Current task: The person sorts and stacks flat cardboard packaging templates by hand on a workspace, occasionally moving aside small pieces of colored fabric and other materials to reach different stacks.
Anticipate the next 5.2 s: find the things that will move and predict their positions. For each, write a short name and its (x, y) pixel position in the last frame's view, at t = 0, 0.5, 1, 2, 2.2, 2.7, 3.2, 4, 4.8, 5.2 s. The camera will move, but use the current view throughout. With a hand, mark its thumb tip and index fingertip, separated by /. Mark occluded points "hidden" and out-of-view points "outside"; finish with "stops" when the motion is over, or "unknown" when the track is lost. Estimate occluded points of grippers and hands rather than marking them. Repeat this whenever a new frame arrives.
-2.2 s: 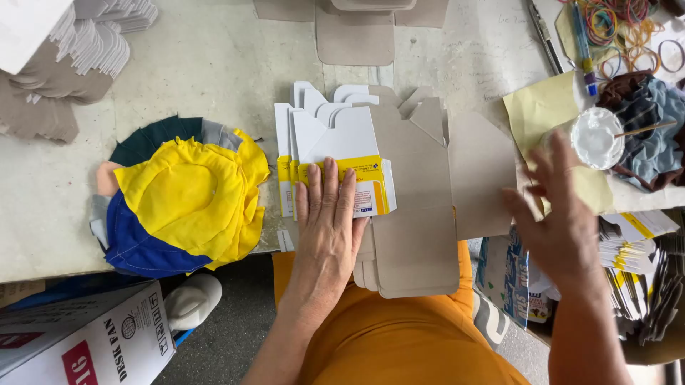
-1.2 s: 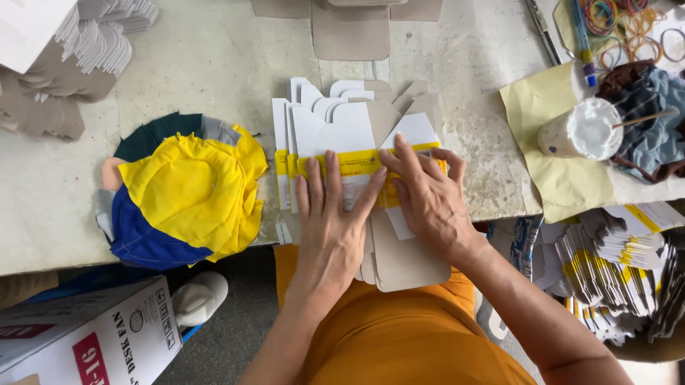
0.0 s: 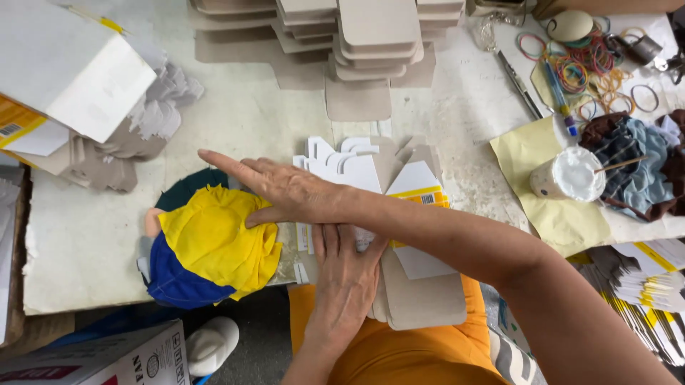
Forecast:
white and yellow carton template: (385, 198) (385, 219) (385, 219) hidden hidden hidden hidden hidden hidden hidden
white and yellow carton template: hidden hidden hidden (400, 218) (402, 220) (415, 229) (419, 223) (400, 218) (405, 222) (412, 220)
left hand: (378, 248)/(391, 219) (380, 249)/(393, 218) (375, 247)/(389, 217) (361, 247)/(350, 203) (376, 250)/(354, 207) (377, 255)/(359, 213) (385, 249)/(374, 207) (387, 250)/(370, 206) (387, 252)/(371, 209) (386, 249)/(370, 214)

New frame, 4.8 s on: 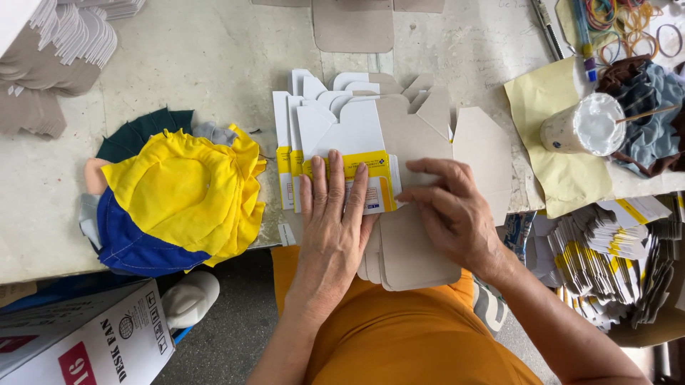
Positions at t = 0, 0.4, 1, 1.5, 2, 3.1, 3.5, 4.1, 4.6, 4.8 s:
yellow and blue fabric bundle: (177, 192) (177, 192) (177, 192) (158, 194) (317, 224) (124, 213) stops
white and yellow carton template: (398, 184) (405, 182) (386, 186) (381, 183) (381, 177) (371, 166) (369, 167) (365, 170) hidden hidden
white and yellow carton template: hidden hidden hidden hidden hidden hidden hidden outside (355, 172) (345, 175)
left hand: (375, 217)/(360, 168) (375, 213)/(358, 174) (370, 221)/(358, 184) (219, 192)/(203, 157) (368, 256)/(378, 215) (393, 189)/(387, 146) (390, 185)/(383, 142) (387, 191)/(381, 146) (360, 203)/(360, 182) (359, 206)/(354, 188)
right hand: (422, 201)/(406, 195) (524, 190)/(572, 139) (404, 192)/(427, 136) (396, 183)/(399, 136) (392, 187)/(396, 138) unknown

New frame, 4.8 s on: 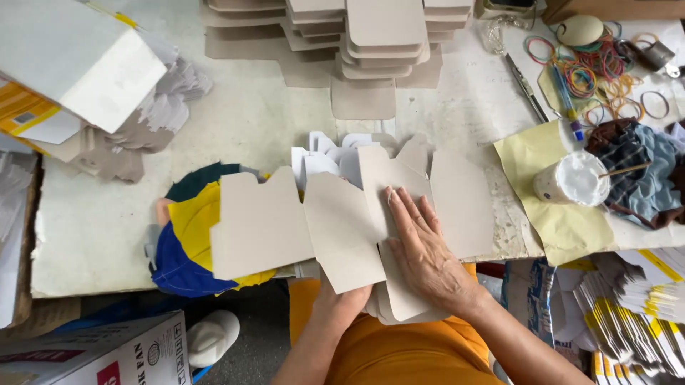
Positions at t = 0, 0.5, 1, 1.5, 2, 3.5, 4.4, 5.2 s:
white and yellow carton template: (364, 219) (387, 218) (402, 217) (402, 220) (408, 219) (391, 216) hidden hidden
white and yellow carton template: hidden hidden hidden hidden hidden hidden (384, 213) (403, 219)
left hand: (377, 248)/(372, 232) (335, 242)/(323, 214) (390, 244)/(374, 205) (390, 243)/(372, 205) (387, 244)/(371, 204) (380, 245)/(392, 215) (383, 252)/(370, 234) (373, 241)/(363, 206)
right hand: (390, 239)/(396, 190) (392, 237)/(415, 185) (416, 203)/(404, 195) (419, 219)/(402, 209) (512, 222)/(537, 179) unknown

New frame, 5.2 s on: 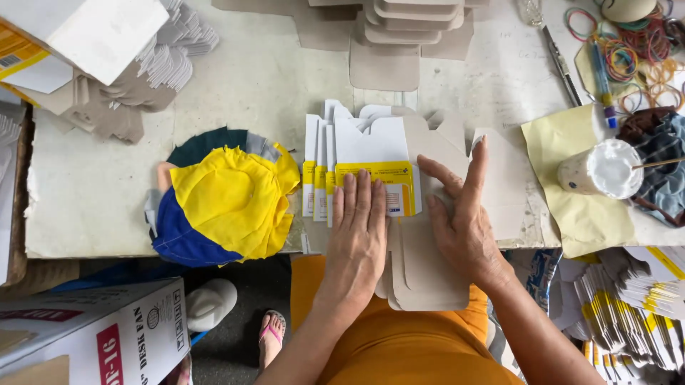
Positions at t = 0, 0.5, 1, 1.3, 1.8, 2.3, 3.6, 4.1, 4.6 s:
white and yellow carton template: (420, 198) (428, 200) (428, 196) (428, 196) (427, 197) (431, 200) (409, 200) stops
left hand: (384, 219)/(377, 181) (388, 222)/(380, 181) (392, 219)/(383, 180) (392, 219)/(383, 181) (392, 218)/(383, 179) (395, 219)/(386, 180) (383, 228)/(411, 207) stops
right hand: (436, 198)/(486, 145) (428, 206)/(480, 146) (430, 202)/(461, 145) (450, 187)/(430, 173) (445, 185)/(421, 168) (453, 208)/(428, 182) (427, 197)/(431, 149) unknown

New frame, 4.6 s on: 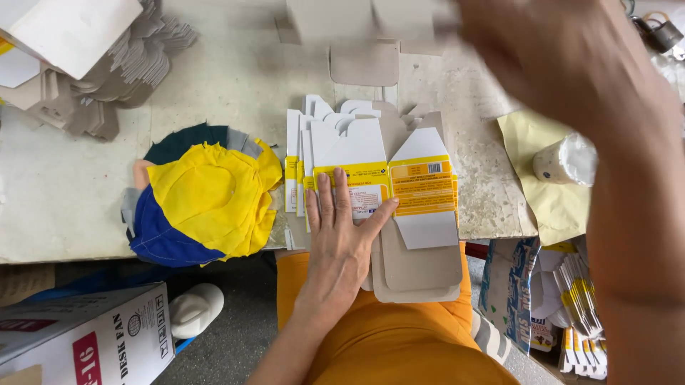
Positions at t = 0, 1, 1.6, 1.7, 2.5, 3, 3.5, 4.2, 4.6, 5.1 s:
white and yellow carton template: (369, 16) (397, 198) (402, 199) (402, 199) (427, 206) (421, 206) (413, 206) (416, 209) (427, 201) (393, 198)
left hand: (364, 222)/(392, 195) (348, 217)/(335, 168) (377, 229)/(355, 178) (377, 228)/(356, 178) (389, 235)/(375, 187) (392, 233)/(370, 184) (393, 238)/(370, 184) (391, 234)/(368, 185) (386, 229)/(370, 188) (382, 228)/(369, 187)
right hand: (476, 94)/(450, 36) (395, 201)/(432, 146) (413, 201)/(409, 156) (414, 202)/(402, 160) (616, 189)/(585, 170) (434, 202)/(429, 181) (430, 197)/(416, 189) (447, 243)/(429, 235) (549, 215)/(602, 141) (416, 200)/(428, 148)

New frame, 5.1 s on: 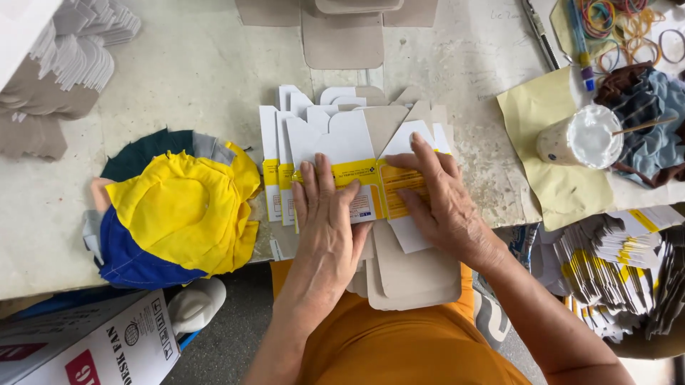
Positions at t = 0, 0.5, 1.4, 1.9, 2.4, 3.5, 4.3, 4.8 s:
white and yellow carton template: hidden outside (368, 188) (367, 186) (398, 184) (396, 185) (402, 192) (391, 193)
left hand: (371, 225)/(354, 182) (363, 222)/(380, 184) (359, 223)/(363, 201) (322, 247)/(317, 221) (361, 211)/(339, 163) (364, 212)/(353, 168) (364, 215)/(350, 171) (371, 222)/(355, 175)
right hand: (408, 192)/(418, 138) (397, 92)/outside (451, 265)/(414, 210) (387, 213)/(408, 152) (421, 183)/(471, 121) (427, 210)/(398, 200) (528, 190)/(566, 136) (417, 190)/(450, 128)

